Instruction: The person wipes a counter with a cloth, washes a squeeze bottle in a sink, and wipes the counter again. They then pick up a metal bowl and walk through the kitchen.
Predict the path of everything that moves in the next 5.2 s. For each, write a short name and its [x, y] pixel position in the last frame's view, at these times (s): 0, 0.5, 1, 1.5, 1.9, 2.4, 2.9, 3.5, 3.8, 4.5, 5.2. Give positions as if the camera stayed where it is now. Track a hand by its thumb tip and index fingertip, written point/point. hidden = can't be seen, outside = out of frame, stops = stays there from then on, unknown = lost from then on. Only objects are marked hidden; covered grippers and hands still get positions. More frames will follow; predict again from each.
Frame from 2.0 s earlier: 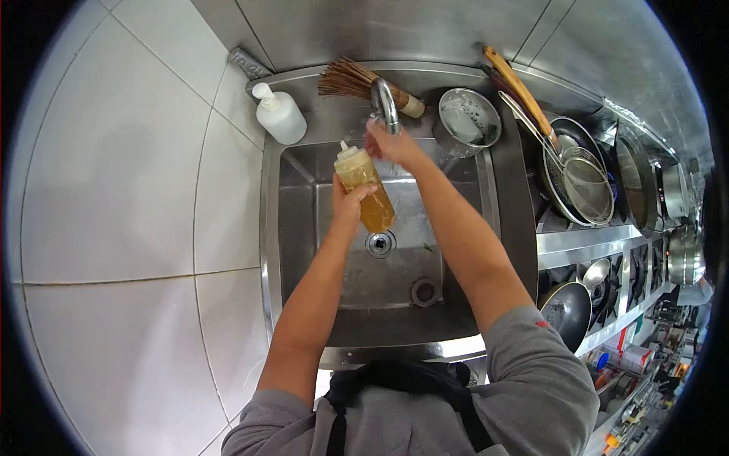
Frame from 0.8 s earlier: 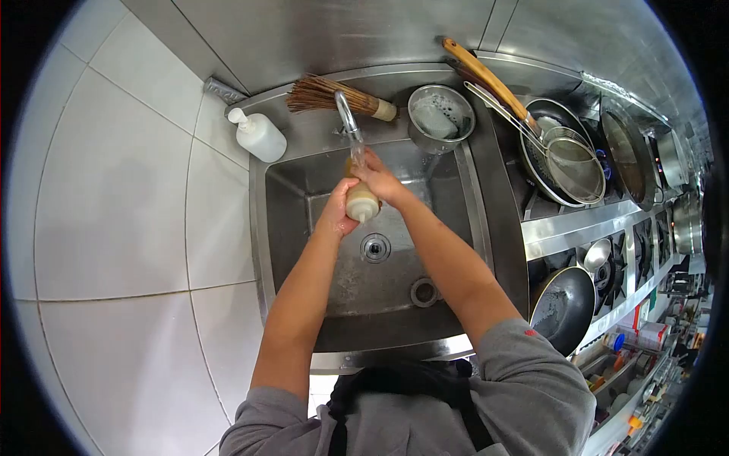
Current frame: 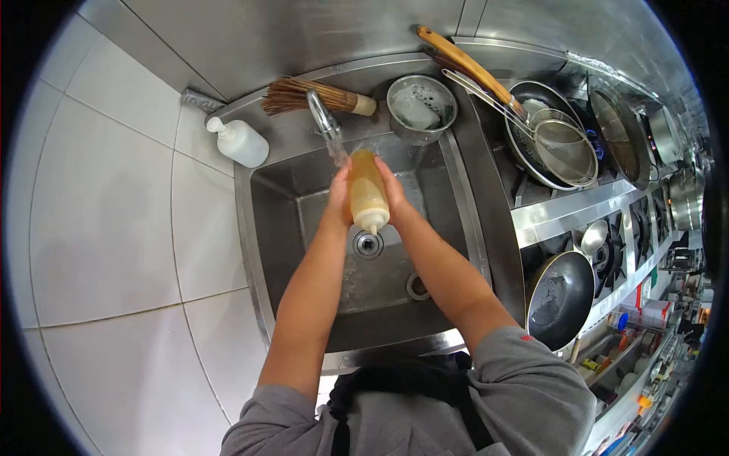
clear squeeze bottle of yellow oil: [367, 190] [352, 192] [352, 217] [359, 228] [340, 215] [352, 227] [348, 221] [363, 233] [369, 226] [355, 195] [339, 201]
gray sponge: [415, 112] [406, 105] [335, 193] [344, 181] [338, 196] [342, 208] [345, 211] [360, 188] [365, 181] [400, 93] [418, 115]
left hand: [347, 155]/[368, 158] [335, 165]/[358, 171] [325, 183]/[350, 178] [327, 199]/[349, 196] [319, 191]/[336, 190] [329, 197]/[342, 191] [329, 197]/[343, 191] [337, 192]/[357, 195] [345, 192]/[365, 192] [334, 173]/[361, 169] [321, 180]/[344, 176]
right hand: [374, 160]/[359, 167] [408, 107]/[409, 87] [335, 196]/[325, 174] [343, 192]/[332, 183] [336, 204]/[330, 185] [342, 212]/[336, 193] [348, 215]/[341, 193] [356, 195]/[358, 173] [365, 193]/[365, 180] [399, 100]/[401, 87] [326, 181]/[323, 185]

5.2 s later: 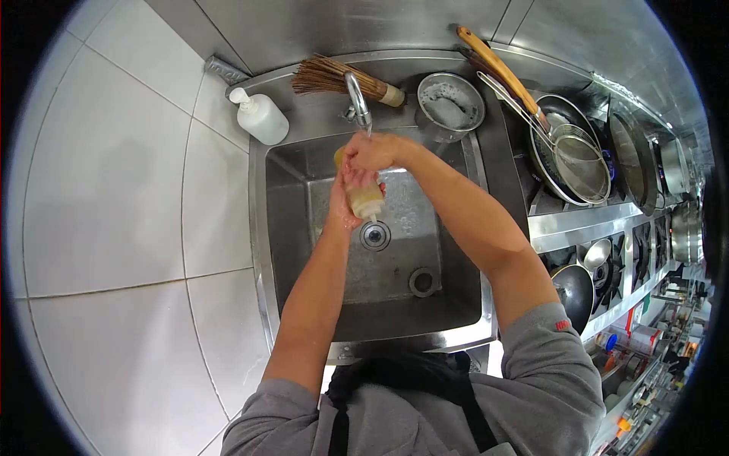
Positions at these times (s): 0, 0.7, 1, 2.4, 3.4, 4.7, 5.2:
clear squeeze bottle of yellow oil: [360, 188] [389, 200] [390, 196] [367, 183] [345, 282] [512, 447] outside
left hand: [344, 165]/[367, 164] [373, 161]/[380, 165] [385, 163]/[379, 166] [347, 156]/[369, 154] [329, 266]/[344, 261] [461, 411]/[462, 403] outside
right hand: [351, 166]/[346, 170] [385, 204]/[389, 200] [382, 202]/[390, 196] [379, 166]/[370, 172] [377, 175]/[374, 147] [498, 453]/[529, 438] outside

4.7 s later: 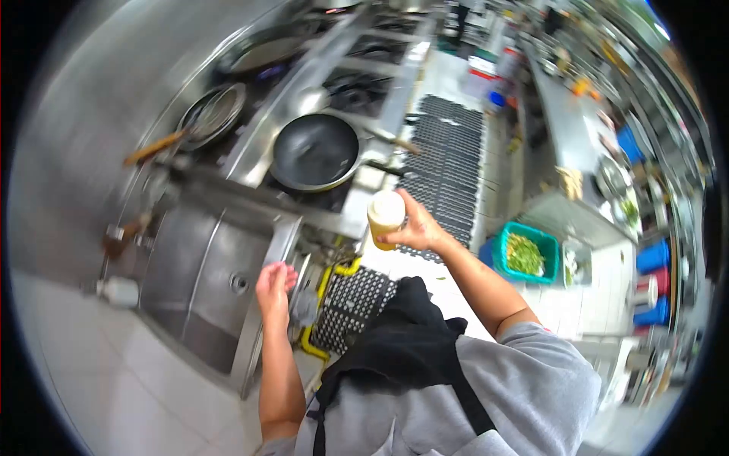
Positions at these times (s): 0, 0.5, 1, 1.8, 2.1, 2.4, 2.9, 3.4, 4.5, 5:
clear squeeze bottle of yellow oil: [385, 220] [521, 203] [515, 118] [520, 55] [537, 40] [561, 40] [570, 60] [566, 63] [570, 53] [566, 58]
beige cloth: [569, 181] [569, 181] [569, 181] [563, 117] [559, 100] [559, 100] [562, 103] [566, 106] [561, 86] [559, 92]
left hand: [282, 266]/[284, 263] [519, 222]/[517, 189] [521, 127]/[518, 109] [523, 61]/[521, 53] [538, 44]/[537, 37] [560, 41]/[563, 35] [570, 58]/[576, 53] [565, 58]/[572, 59] [558, 42]/[558, 41] [564, 60]/[571, 60]
right hand: [381, 239]/[387, 197] [520, 212]/[529, 189] [537, 126]/[543, 118] [563, 110]/[572, 115] [557, 93]/[567, 96] [557, 90]/[566, 95] [562, 92]/[570, 98] [566, 95]/[574, 102] [562, 78]/[567, 82] [561, 84]/[563, 85]

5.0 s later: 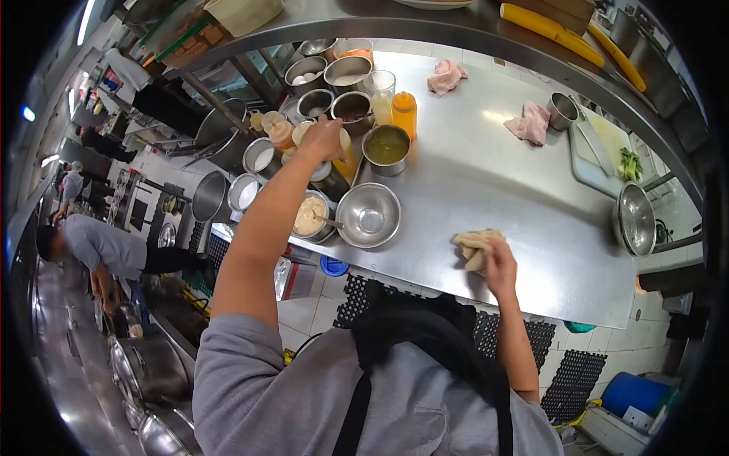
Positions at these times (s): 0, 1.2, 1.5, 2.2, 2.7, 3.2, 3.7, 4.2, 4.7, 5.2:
clear squeeze bottle of yellow oil: [343, 152] [517, 234] [508, 219] [469, 219] [478, 271] [377, 134] [340, 147] stops
beige cloth: [477, 247] [523, 231] [505, 263] [509, 235] [467, 275] [507, 239] [502, 237] [497, 235] [489, 244] [489, 244]
left hand: [344, 159]/[338, 126] [512, 243]/[523, 202] [497, 227]/[508, 186] [458, 233]/[482, 207] [472, 281]/[503, 261] [366, 144]/[371, 104] [337, 153]/[342, 126] [256, 168]/[248, 156] [254, 262]/[251, 255] [252, 257]/[253, 248]
right hand: [484, 255]/[485, 245] [523, 219]/[506, 208] [530, 234]/[507, 221] [511, 238]/[507, 222] [471, 237]/[460, 235] [492, 262]/[503, 240] unknown

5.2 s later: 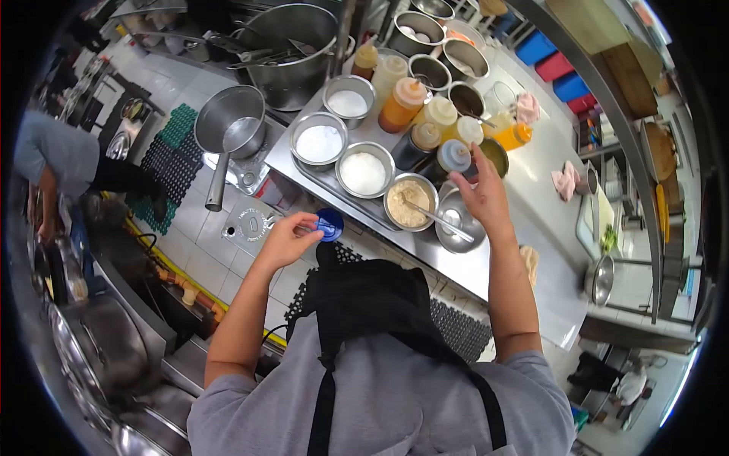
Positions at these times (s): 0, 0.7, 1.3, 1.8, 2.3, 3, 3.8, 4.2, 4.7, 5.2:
beige cloth: [529, 264] [529, 264] [529, 264] [529, 264] [529, 264] [529, 264] [530, 287] [574, 332] [572, 338] [574, 320]
small empty metal bowl: [459, 222] [459, 222] [459, 222] [459, 222] [459, 222] [495, 335] [516, 397] [546, 393] [571, 380] [549, 392]
metal spoon: [435, 219] [443, 208] [436, 210] [424, 224] [421, 239] hidden hidden hidden hidden hidden
left hand: [320, 235]/[318, 220] [368, 260]/[372, 242] [284, 257]/[279, 251] [274, 250]/[268, 246] [269, 252]/[265, 250] [412, 315]/[409, 303] [541, 290]/[550, 275] [575, 341]/[585, 327] [576, 339]/[584, 326] [583, 314]/[581, 306]
right hand: [455, 179]/[473, 148] [466, 224]/[468, 217] [443, 237]/[448, 232] [438, 239]/[443, 242] [472, 247]/[489, 233] [501, 351]/[496, 349] [512, 409]/[513, 404] [544, 403]/[544, 399] [570, 390]/[570, 386] [549, 392]/[548, 389]

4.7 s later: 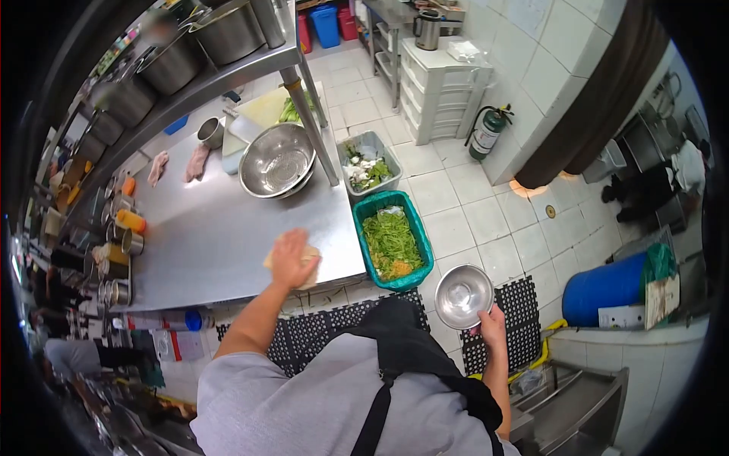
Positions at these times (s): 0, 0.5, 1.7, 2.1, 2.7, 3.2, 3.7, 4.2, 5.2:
beige cloth: [293, 263] [294, 239] [323, 225] [323, 225] hidden hidden hidden hidden hidden
small empty metal bowl: [464, 296] [529, 305] [454, 96] [419, 55] [312, 38] [275, 51] [252, 76] [224, 70] [163, 97]
left hand: [316, 256]/[302, 231] [302, 216]/[275, 217] [425, 111]/[416, 115] [417, 63]/[412, 67] [314, 43]/[315, 45] [271, 55]/[268, 58] [255, 81]/[258, 79] [221, 74]/[219, 79] [164, 99]/[166, 100]
right hand: [480, 312]/[476, 305] [529, 306]/[524, 304] [469, 100]/[463, 101] [434, 60]/[429, 60] [360, 49]/[361, 53] [368, 61]/[373, 61] [289, 32]/[291, 34] [279, 47]/[282, 48] [199, 68]/[201, 68]

